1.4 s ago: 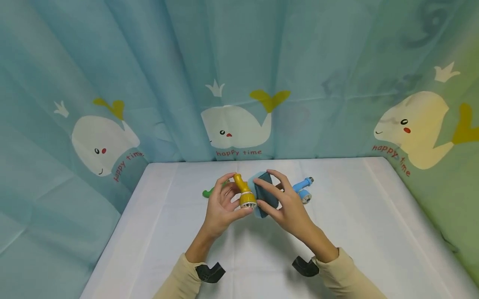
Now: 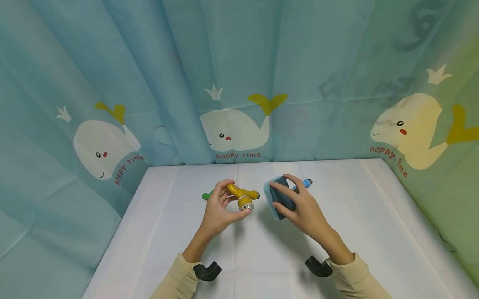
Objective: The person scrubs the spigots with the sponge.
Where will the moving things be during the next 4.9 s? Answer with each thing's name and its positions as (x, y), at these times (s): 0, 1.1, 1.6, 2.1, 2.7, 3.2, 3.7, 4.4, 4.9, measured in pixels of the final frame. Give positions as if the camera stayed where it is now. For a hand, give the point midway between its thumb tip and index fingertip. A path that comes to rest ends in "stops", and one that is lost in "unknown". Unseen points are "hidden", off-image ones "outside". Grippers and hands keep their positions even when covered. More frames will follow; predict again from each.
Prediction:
yellow spigot: (243, 196) (243, 198) (237, 193) (236, 192) (232, 193) (241, 199) (248, 202) (241, 202) (240, 207)
left hand: (242, 197) (244, 199) (243, 202) (235, 189) (234, 187) (244, 197) (244, 197) (243, 199) (240, 195)

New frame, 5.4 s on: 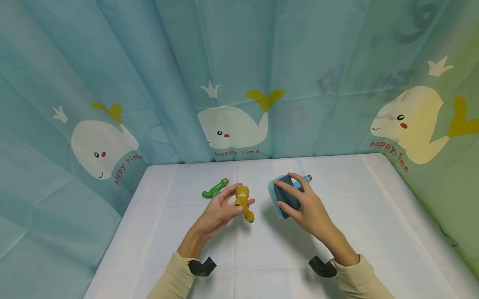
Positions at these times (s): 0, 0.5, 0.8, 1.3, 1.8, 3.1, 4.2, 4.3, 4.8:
blue two-layer sponge: (282, 197) (278, 199) (267, 199) (269, 196) (267, 199) (275, 196) (267, 196) (264, 199) (263, 198)
right hand: (276, 195) (271, 197) (261, 195) (262, 190) (260, 195) (266, 192) (260, 195) (258, 196) (254, 203)

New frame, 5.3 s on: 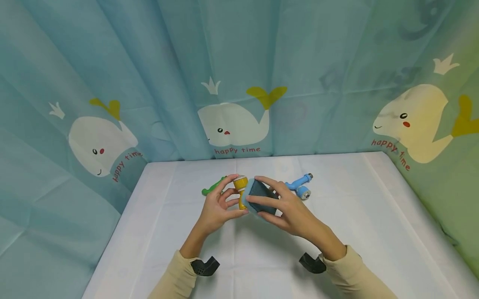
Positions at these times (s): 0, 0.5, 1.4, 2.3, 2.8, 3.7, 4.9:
yellow spigot: (242, 192) (244, 194) (246, 197) (248, 199) stops
blue two-layer sponge: (261, 199) (265, 190) (264, 189) (265, 186) (267, 190) (270, 191) (270, 196)
left hand: (243, 194) (245, 196) (248, 197) (248, 199) stops
right hand: (254, 207) (256, 203) (256, 201) (256, 192) (259, 188) (262, 187) (261, 195)

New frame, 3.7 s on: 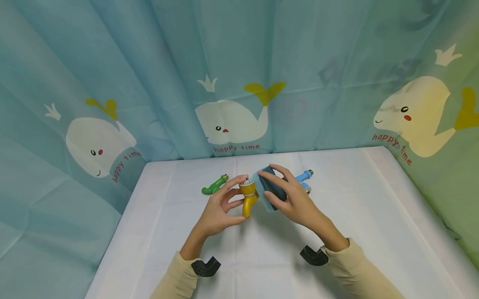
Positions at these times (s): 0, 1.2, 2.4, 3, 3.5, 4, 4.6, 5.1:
yellow spigot: (249, 198) (250, 198) (252, 201) (246, 190) (242, 187) stops
blue two-layer sponge: (269, 189) (270, 193) (276, 187) (274, 188) (273, 182) (268, 180) (259, 186) (262, 185)
left hand: (246, 199) (248, 200) (248, 205) (241, 193) (237, 189) stops

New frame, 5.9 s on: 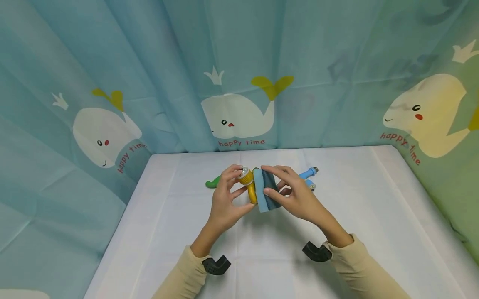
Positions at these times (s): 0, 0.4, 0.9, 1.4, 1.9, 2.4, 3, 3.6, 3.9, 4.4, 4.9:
yellow spigot: (249, 184) (250, 185) (254, 189) (257, 189) (252, 185) (256, 189) (252, 189) (249, 180) (251, 178) (258, 178) (262, 176)
blue two-layer sponge: (266, 189) (266, 187) (270, 189) (277, 182) (266, 182) (272, 186) (286, 181) (301, 186) (305, 188) (309, 193) (312, 194)
left hand: (250, 189) (252, 190) (254, 194) (255, 194) (253, 190) (255, 194) (252, 193) (251, 180) (256, 175) (265, 176) (270, 175)
right hand: (262, 182) (262, 177) (261, 180) (268, 174) (263, 173) (265, 177) (280, 174) (298, 179) (304, 181) (308, 185) (311, 187)

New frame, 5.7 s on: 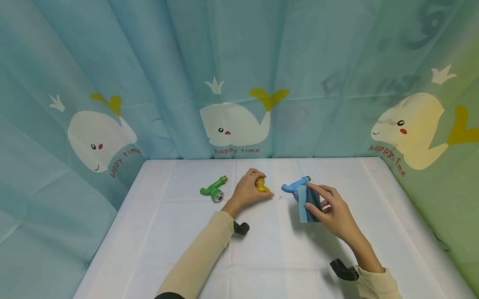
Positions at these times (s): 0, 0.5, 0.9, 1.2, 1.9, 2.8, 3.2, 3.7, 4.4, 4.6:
blue two-layer sponge: (309, 203) (310, 204) (309, 204) (308, 204) (309, 205) (308, 208) (307, 207) (303, 208) (288, 203) (281, 200)
green spigot: (214, 189) (214, 189) (214, 189) (214, 189) (214, 189) (216, 188) (218, 184) (222, 183) (237, 187) (240, 189)
left hand: (269, 186) (271, 188) (266, 185) (253, 185) (217, 186) (219, 190) (221, 180) (221, 179) (229, 183) (231, 185)
right hand: (308, 196) (308, 197) (308, 197) (307, 197) (308, 197) (307, 200) (305, 201) (301, 201) (287, 195) (277, 191)

